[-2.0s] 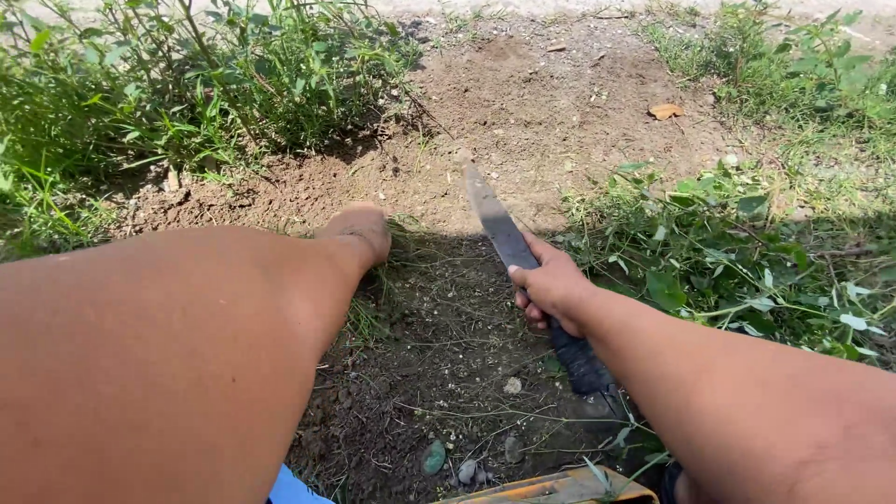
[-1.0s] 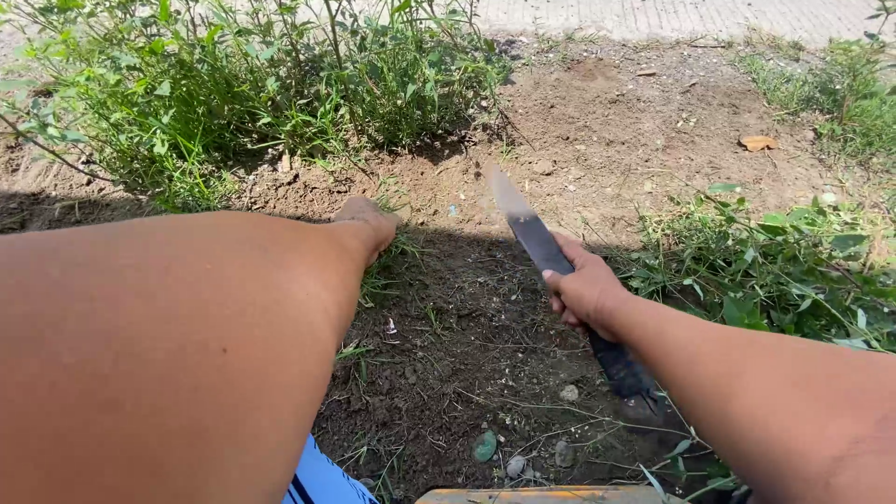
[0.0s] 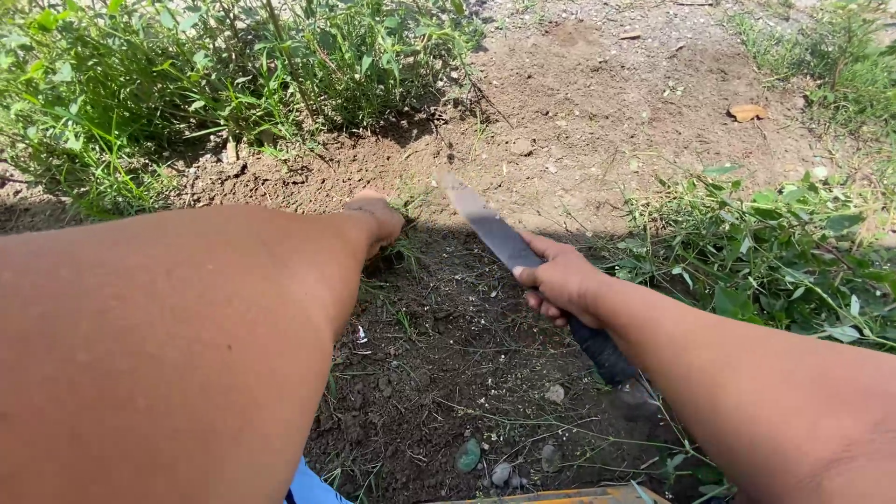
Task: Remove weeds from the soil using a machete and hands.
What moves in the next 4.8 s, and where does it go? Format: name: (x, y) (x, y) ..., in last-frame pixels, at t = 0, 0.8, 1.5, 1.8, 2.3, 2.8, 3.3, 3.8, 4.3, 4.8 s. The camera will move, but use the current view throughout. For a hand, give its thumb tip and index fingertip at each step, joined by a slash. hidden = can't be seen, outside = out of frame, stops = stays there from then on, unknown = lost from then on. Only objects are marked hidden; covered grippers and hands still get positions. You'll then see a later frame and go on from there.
machete with black wrapped handle: (547, 287) (549, 329) (552, 289) (536, 290) (539, 289) (536, 296) (523, 290) (522, 288) (519, 255) (421, 289)
bunch of thin green grass: (392, 246) (407, 348) (379, 360) (299, 293) (352, 357) (384, 354) (340, 325) (369, 324) (455, 412) (455, 412)
left hand: (388, 222)/(383, 227) (409, 303)/(401, 294) (398, 370)/(450, 333) (346, 252)/(331, 231) (367, 351)/(400, 330) (423, 321)/(431, 280) (353, 262)/(360, 236) (388, 223)/(307, 205) (481, 321)/(483, 286) (284, 241)/(294, 240)
right hand: (513, 285)/(503, 241) (514, 336)/(494, 288) (521, 275)/(512, 234) (508, 275)/(505, 228) (511, 279)/(508, 230) (502, 286)/(494, 239) (497, 280)/(493, 229) (493, 277)/(489, 229) (486, 243)/(478, 201) (388, 280)/(374, 224)

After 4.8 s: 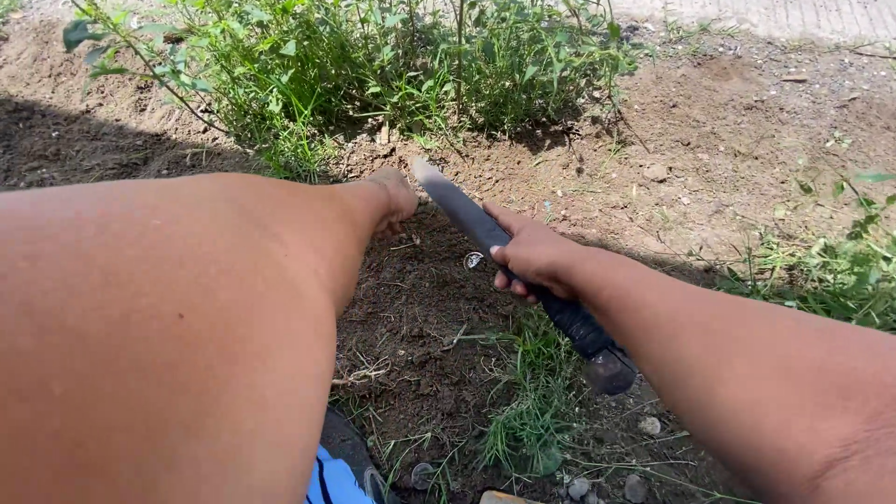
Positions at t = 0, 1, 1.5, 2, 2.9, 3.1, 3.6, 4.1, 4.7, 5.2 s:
machete with black wrapped handle: (521, 270) (471, 263) (459, 275) (471, 255) (465, 265) (449, 251) (454, 289) (455, 243) (452, 282) (445, 280)
grass clump with soil-covered roots: (298, 151) (301, 137) (308, 159) (299, 172) (287, 193) (271, 213) (290, 214) (287, 220) (266, 217) (224, 256)
left hand: (401, 208)/(409, 209) (371, 165)/(360, 139) (348, 173)/(349, 168) (332, 169)/(328, 166) (310, 178)/(290, 205) (277, 195)/(266, 218) (343, 190)/(311, 169) (275, 211)/(298, 203) (310, 197)/(304, 170) (241, 213)/(214, 227)
right hand: (495, 255)/(489, 205) (448, 239)/(447, 193) (435, 248)/(435, 202) (445, 252)/(432, 210) (438, 263)/(422, 220) (433, 228)/(444, 184) (415, 273)/(408, 227) (433, 220)/(443, 180) (418, 280)/(406, 232) (424, 245)/(426, 191)

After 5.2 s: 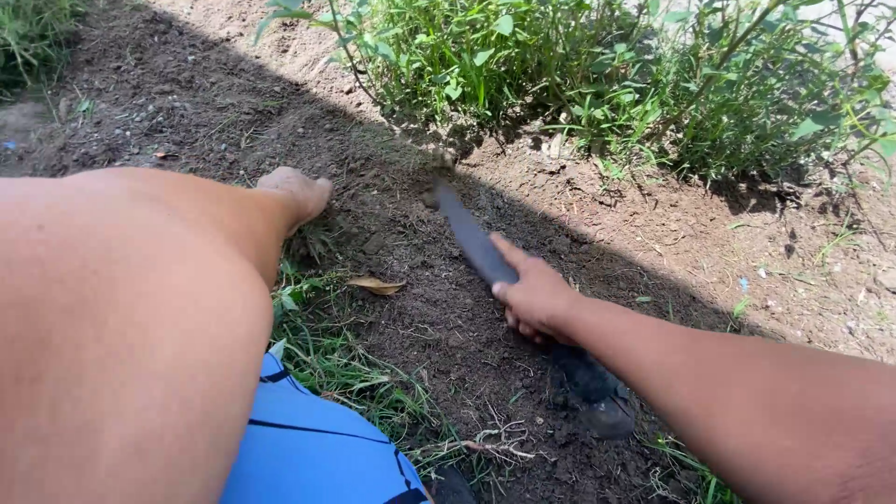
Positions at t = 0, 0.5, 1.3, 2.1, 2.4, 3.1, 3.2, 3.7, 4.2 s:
machete with black wrapped handle: (529, 305) (508, 294) (513, 309) (630, 310) (644, 310) (723, 377) (715, 364) (746, 311) (732, 308)
grass clump with soil-covered roots: (311, 235) (330, 209) (348, 239) (395, 237) (545, 249) (584, 278) hidden hidden hidden
left hand: (325, 185)/(294, 193) (343, 168)/(345, 157) (392, 218)/(371, 185) (427, 213)/(388, 203) (524, 228)/(529, 208) (559, 261)/(557, 246) (582, 279)/(572, 242) (657, 257)/(652, 221) (625, 345)/(631, 318)
right hand: (515, 264)/(527, 204) (474, 286)/(465, 230) (480, 305)/(458, 250) (604, 290)/(602, 229) (619, 292)/(623, 235) (705, 342)/(728, 285) (695, 336)/(711, 279) (723, 278)/(740, 226) (705, 268)/(728, 220)

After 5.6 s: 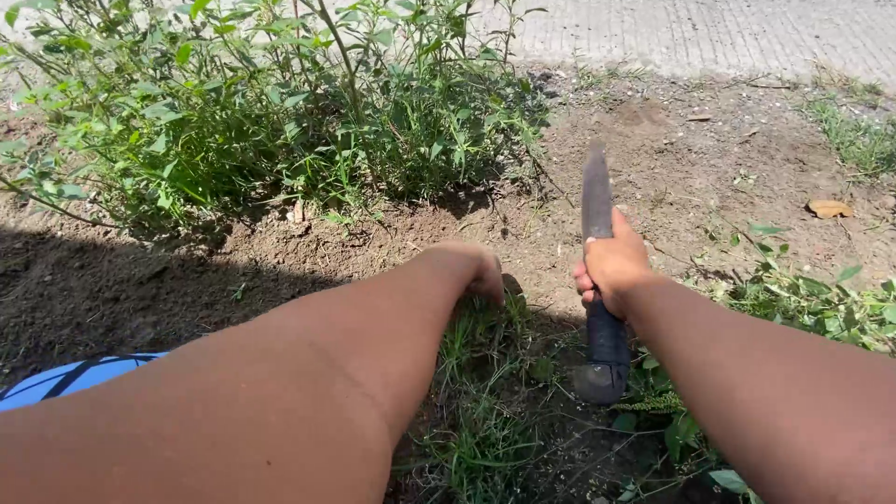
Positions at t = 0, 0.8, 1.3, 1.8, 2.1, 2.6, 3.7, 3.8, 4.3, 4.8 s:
machete with black wrapped handle: (602, 273) (591, 320) (558, 274) (570, 258) (565, 260) (573, 251) (547, 278) (557, 278) (558, 252) (569, 229)
grass clump with soil-covered roots: (479, 333) (436, 356) stops
left hand: (492, 276)/(485, 272) (477, 215)/(474, 191) (437, 231)/(436, 238) (463, 213)/(454, 220) (475, 221)/(481, 224) (441, 201)/(444, 178) (476, 167)/(450, 157) (470, 152)/(462, 143) (445, 191)/(441, 186) (407, 182)/(406, 172)
right hand: (602, 238)/(610, 219) (561, 290)/(564, 246) (543, 251)/(558, 214) (556, 234)/(556, 201) (552, 237)/(556, 206) (551, 239)/(558, 199) (540, 234)/(565, 201) (525, 256)/(528, 217) (541, 232)/(552, 196) (553, 212)/(569, 176)

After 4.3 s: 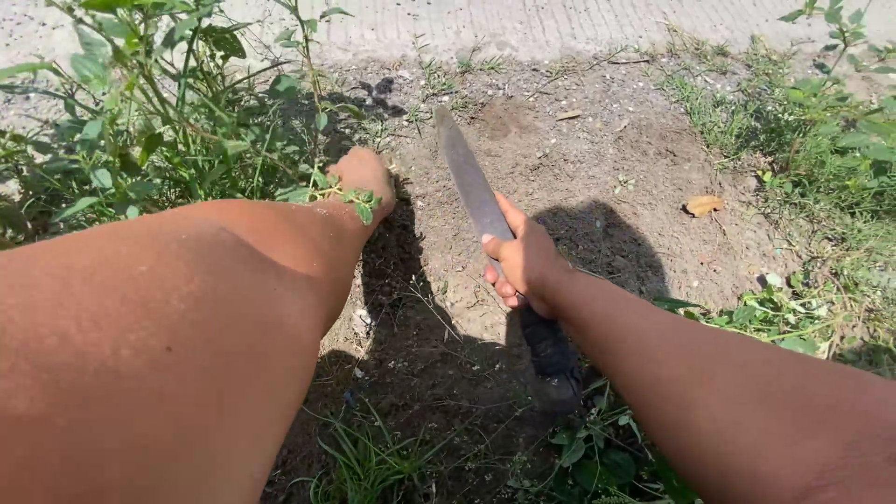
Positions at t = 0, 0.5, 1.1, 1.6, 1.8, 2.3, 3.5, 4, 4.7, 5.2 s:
machete with black wrapped handle: (508, 262) (517, 231) (509, 271) (536, 233) (497, 304) (509, 309) (493, 229) (505, 247) (481, 268) (493, 287)
slender leafy weed with grass tuft: (316, 98) (316, 98) (316, 98) (316, 98) (316, 98) (316, 98) (326, 223) (316, 232) (314, 249) (320, 244)
left hand: (375, 187)/(368, 182) (325, 186)/(322, 173) (354, 163)/(355, 151) (372, 205)/(354, 223) (358, 211)/(339, 228) (316, 224)/(333, 201) (344, 194)/(334, 160) (335, 179)/(335, 178) (329, 202)/(313, 218) (362, 215)/(327, 220)
right hand: (486, 243)/(493, 194) (497, 216)/(509, 167) (481, 256)/(493, 206) (513, 220)/(525, 172) (459, 298)/(447, 245) (461, 297)/(439, 249) (466, 226)/(461, 173) (481, 243)/(466, 194) (446, 249)/(434, 198) (454, 282)/(434, 239)

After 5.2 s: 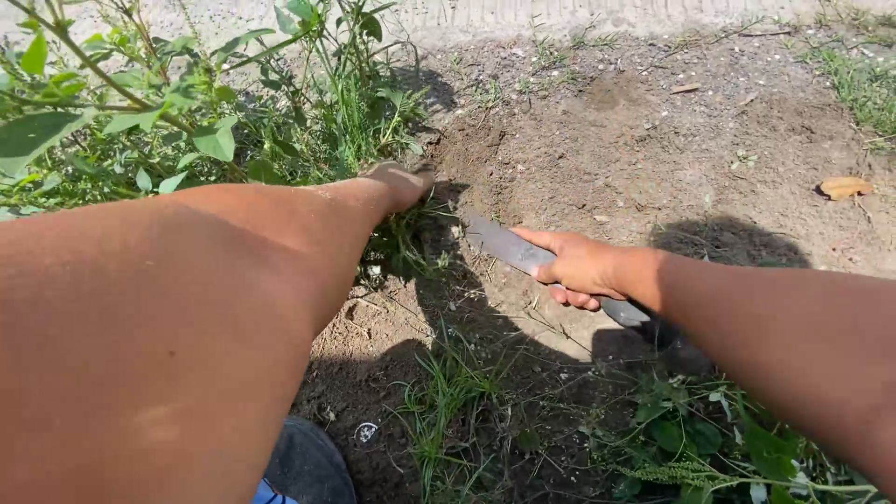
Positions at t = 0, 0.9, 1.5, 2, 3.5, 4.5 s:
machete with black wrapped handle: (577, 283) (546, 296) (530, 315) (566, 239) (525, 256) (536, 269)
slender leafy weed with grass tuft: (402, 231) (356, 271) (365, 331) (411, 358) (789, 267) (789, 267)
trailing weed with tall grass blades: (357, 126) (357, 126) (357, 126) (357, 126) (368, 231) (396, 217)
left hand: (439, 203)/(405, 207) (377, 231)/(373, 245) (410, 278)/(378, 288) (438, 318)/(418, 319) (353, 218)/(345, 213) (368, 159)/(378, 157)
right hand: (535, 275)/(514, 229) (520, 300)/(485, 252) (502, 325)/(468, 272) (532, 228)/(536, 173) (512, 241)/(531, 181) (505, 255)/(504, 207)

